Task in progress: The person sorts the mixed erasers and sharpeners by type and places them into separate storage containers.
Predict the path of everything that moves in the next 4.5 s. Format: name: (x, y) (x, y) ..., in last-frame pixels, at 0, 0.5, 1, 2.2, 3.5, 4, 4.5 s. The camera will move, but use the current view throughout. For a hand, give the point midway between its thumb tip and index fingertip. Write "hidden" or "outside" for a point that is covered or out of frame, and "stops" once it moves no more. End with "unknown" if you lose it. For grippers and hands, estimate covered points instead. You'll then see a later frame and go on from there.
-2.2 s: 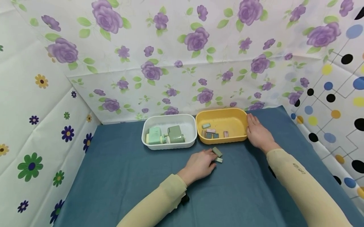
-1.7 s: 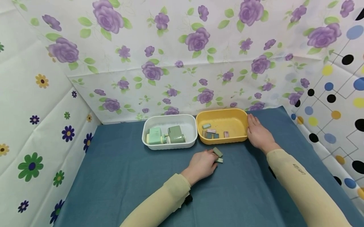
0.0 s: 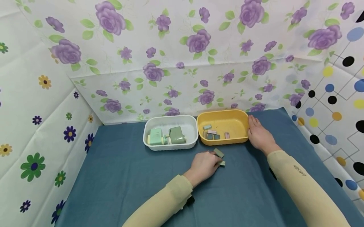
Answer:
light green eraser: (222, 163) (223, 158) (223, 157) (224, 149) (222, 146) (221, 136) (221, 130)
left hand: (217, 162) (219, 158) (219, 156) (219, 148) (217, 145) (217, 135) (216, 130)

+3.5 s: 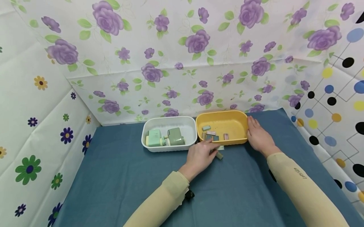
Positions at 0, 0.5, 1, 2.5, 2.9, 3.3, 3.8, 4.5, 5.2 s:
light green eraser: (221, 148) (220, 137) (220, 131) stops
left hand: (217, 147) (216, 136) (215, 131) (217, 130) (217, 129) (218, 130) (217, 131) (221, 144) (222, 157)

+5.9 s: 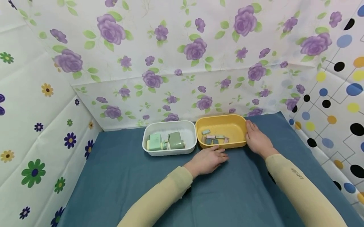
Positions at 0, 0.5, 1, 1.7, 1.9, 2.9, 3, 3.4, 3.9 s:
dark olive green eraser: hidden hidden (219, 162) (221, 163) (222, 162) (214, 138) (213, 136) (211, 130) (212, 130)
left hand: (222, 160) (219, 158) (215, 160) (219, 161) (221, 159) (213, 136) (212, 135) (209, 131) (208, 131)

